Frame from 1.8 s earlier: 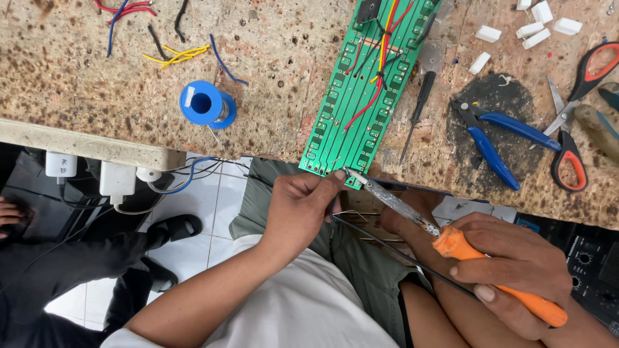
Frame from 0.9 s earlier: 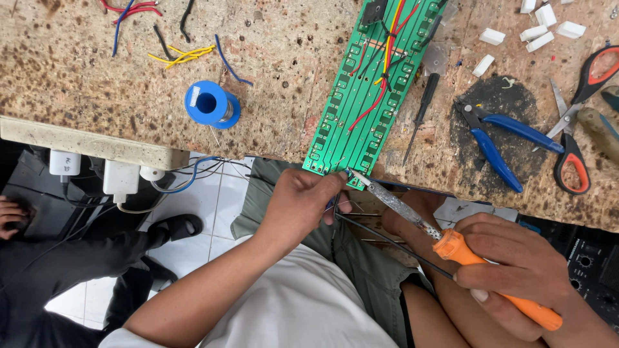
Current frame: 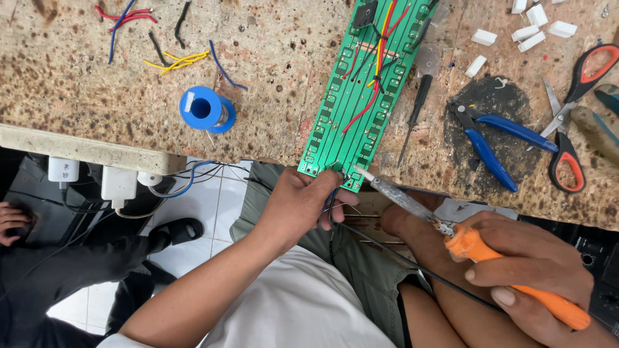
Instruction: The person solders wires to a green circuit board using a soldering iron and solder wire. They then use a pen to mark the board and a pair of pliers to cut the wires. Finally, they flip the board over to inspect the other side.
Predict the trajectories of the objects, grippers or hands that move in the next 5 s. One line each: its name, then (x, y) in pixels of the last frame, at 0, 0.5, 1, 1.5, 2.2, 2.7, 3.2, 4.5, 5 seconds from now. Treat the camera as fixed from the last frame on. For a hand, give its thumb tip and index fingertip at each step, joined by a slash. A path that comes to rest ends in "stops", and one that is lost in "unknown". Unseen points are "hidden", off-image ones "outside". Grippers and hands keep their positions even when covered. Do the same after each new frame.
orange-handled soldering iron: (464, 242) (445, 213) (406, 168) (403, 162) (406, 159) (376, 153) (376, 148) (387, 146) (388, 145)
long green circuit board: (364, 89) (367, 87) (365, 83) (362, 82) (363, 80) (358, 78) (358, 77) (366, 82) (366, 83)
short red wire: hidden hidden hidden hidden hidden hidden (313, 185) (324, 202) (323, 200)
left hand: (338, 176)/(345, 195) (340, 174)/(349, 199) (339, 173)/(354, 201) (339, 176)/(347, 195) (309, 212)/(342, 203) (315, 185)/(306, 186) (312, 185)/(308, 187) (320, 189)/(324, 192) (319, 207)/(333, 198)
right hand: (505, 278)/(472, 276) (456, 265)/(444, 250) (383, 223)/(393, 206) (377, 221)/(388, 200) (382, 217)/(392, 198) (352, 203)/(358, 190) (353, 195)/(357, 181) (366, 196)/(370, 180) (366, 197)/(373, 179)

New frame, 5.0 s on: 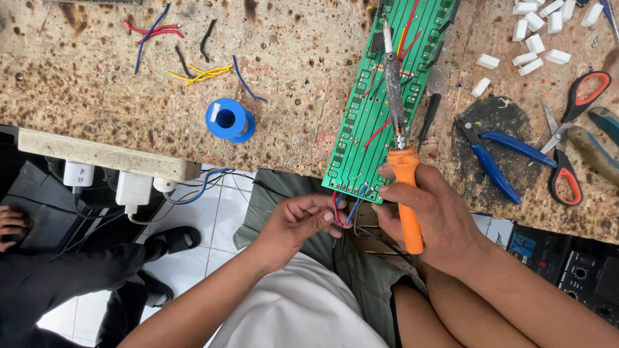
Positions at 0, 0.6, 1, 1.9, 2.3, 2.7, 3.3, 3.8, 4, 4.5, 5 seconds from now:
short red wire: (336, 209) (331, 202) (337, 201) (337, 201) (336, 200) (338, 199) (340, 211) (342, 222) hidden hidden hidden
left hand: (333, 215)/(345, 207) (330, 204)/(342, 201) (339, 212)/(351, 201) (335, 208)/(351, 209) (336, 203)/(348, 209) (338, 205)/(341, 202) (345, 195)/(347, 201) (347, 197)/(349, 198) (347, 195)/(350, 192) (349, 194)/(351, 198) (351, 184)/(355, 193)
right hand: (379, 207)/(390, 189) (380, 206)/(387, 190) (380, 206)/(387, 190) (380, 206)/(388, 190) (381, 206)/(388, 190) (381, 204)/(390, 191) (383, 202)/(396, 197) (384, 202)/(399, 197) (385, 206)/(402, 199) (387, 206)/(404, 200) (391, 205)/(393, 200)

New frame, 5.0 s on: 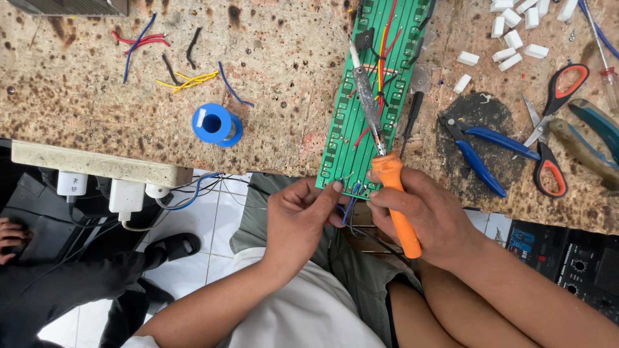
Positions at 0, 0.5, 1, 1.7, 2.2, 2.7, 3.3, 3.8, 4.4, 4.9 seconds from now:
orange-handled soldering iron: (385, 163) (382, 167) (415, 196) (443, 217) (441, 217) stops
strand of solder wire: (266, 208) (266, 208) (266, 208) (266, 208) (266, 208) (266, 208) (284, 210) (303, 212) (289, 185) (297, 185)
short red wire: hidden (328, 226) (327, 225) hidden hidden hidden (327, 193) (327, 193) hidden hidden
left hand: (338, 183)/(343, 192) (337, 177)/(337, 197) (336, 178)/(336, 192) (335, 178)/(339, 194) (335, 178)/(338, 194) (333, 181)/(333, 196) (270, 215)/(277, 194) (281, 241)/(274, 221) (302, 176)/(292, 176) (307, 168)/(297, 179)
right hand: (378, 202)/(379, 197) (376, 208)/(376, 199) (438, 242)/(415, 222) (485, 249)/(454, 243) (482, 247)/(454, 246) (481, 242)/(458, 248) (473, 244)/(455, 249) stops

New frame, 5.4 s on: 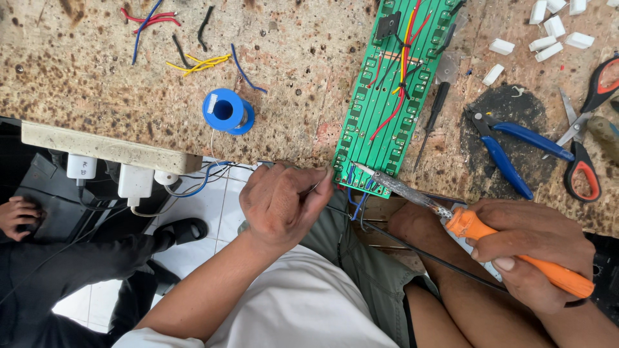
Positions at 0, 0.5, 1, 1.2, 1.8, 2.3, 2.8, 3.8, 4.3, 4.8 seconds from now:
orange-handled soldering iron: (461, 220) (461, 221) (462, 221) (462, 221) (463, 221) (463, 219) (463, 220) (475, 227) (470, 227) (478, 223)
left hand: (327, 168)/(317, 178) (327, 171)/(321, 169) (330, 175)/(323, 176) (332, 175)/(323, 178) (339, 178)/(332, 179) (347, 202)/(329, 207) (343, 183)/(348, 176) stops
right hand: (507, 251)/(478, 259) (505, 252)/(477, 258) (505, 252)/(479, 260) (506, 254)/(479, 258) (504, 251)/(478, 259) (506, 253)/(480, 257) (506, 253)/(479, 258) (525, 265)/(489, 260) (521, 263)/(485, 261) (528, 262)/(490, 258)

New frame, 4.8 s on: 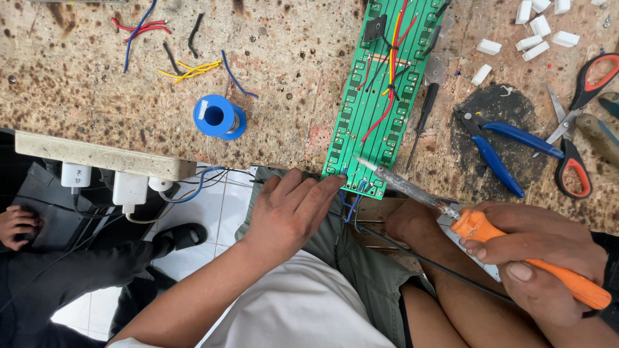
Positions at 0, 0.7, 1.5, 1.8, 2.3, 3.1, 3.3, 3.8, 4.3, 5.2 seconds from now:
orange-handled soldering iron: (469, 222) (476, 207) (351, 221) (227, 191) outside (55, 26) stops
long green circuit board: (383, 90) (383, 90) (383, 90) (383, 90) (383, 90) (383, 90) (383, 90) (383, 90) (386, 77) (390, 79)
thin black screwdriver: (424, 118) (424, 118) (424, 118) (424, 118) (424, 118) (424, 118) (424, 118) (424, 118) (444, 149) (496, 229)
left hand: (335, 188)/(340, 177) (326, 188)/(341, 177) (339, 285)/(347, 253) (249, 244)/(269, 202) (12, 44)/(40, 51) (107, 166)/(121, 200) (291, 205)/(294, 188) (323, 195)/(318, 173) (334, 189)/(339, 194) (353, 193)/(352, 204)
right hand: (518, 259)/(482, 257) (510, 246)/(477, 236) (363, 271)/(340, 247) (346, 262)/(298, 247) (386, 270)/(355, 262) (595, 161)/(590, 150) (496, 153)/(493, 143) (440, 170)/(408, 157) (465, 183)/(465, 179) (448, 191)/(453, 177)

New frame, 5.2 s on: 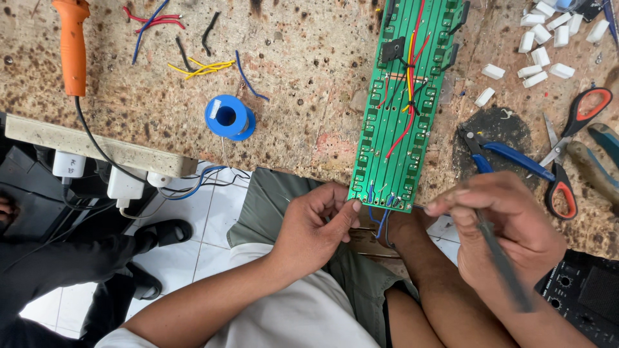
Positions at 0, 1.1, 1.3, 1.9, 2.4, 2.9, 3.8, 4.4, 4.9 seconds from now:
thin black screwdriver: (493, 246) (414, 219) (412, 219) (411, 220) (409, 219) (408, 217) (409, 218) (406, 219) (411, 218)
right hand: (453, 209)/(458, 196) (377, 204)/(393, 211) (375, 204)/(393, 211) (375, 204)/(397, 213) (374, 205)/(395, 215) (375, 205)/(397, 214) (374, 205)/(395, 217) (371, 205)/(394, 218) (375, 205)/(400, 220)

